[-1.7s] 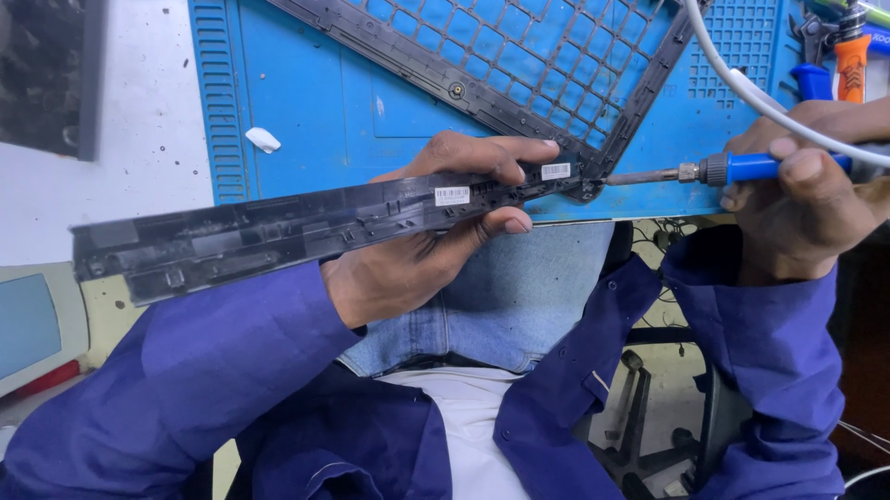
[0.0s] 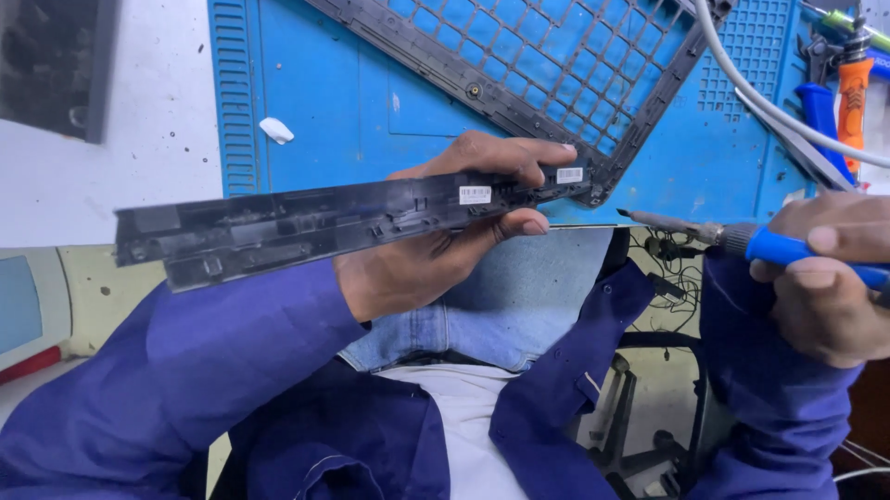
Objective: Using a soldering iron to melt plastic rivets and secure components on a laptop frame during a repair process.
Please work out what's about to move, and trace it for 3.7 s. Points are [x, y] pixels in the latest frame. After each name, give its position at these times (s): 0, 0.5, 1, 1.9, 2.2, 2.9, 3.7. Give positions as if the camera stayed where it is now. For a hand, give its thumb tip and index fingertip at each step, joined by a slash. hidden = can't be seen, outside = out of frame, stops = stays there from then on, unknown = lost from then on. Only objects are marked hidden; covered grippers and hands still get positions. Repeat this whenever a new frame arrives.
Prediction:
blue and black soldering iron: [834, 265] [827, 310] [774, 304] [743, 305] [743, 306] [736, 308] [734, 309]
long black plastic laptop trim strip with white labels: [359, 219] [391, 225] [397, 216] [395, 217] [395, 215] [393, 216] [385, 218]
left hand: [538, 228]/[539, 181] [526, 246]/[545, 192] [514, 240]/[536, 196] [511, 239]/[538, 188] stops
right hand: [809, 250]/[816, 257] [797, 291]/[817, 278] [736, 272]/[782, 271] [705, 273]/[737, 273] [710, 276]/[739, 279] [705, 278]/[725, 277] [699, 282]/[721, 277]

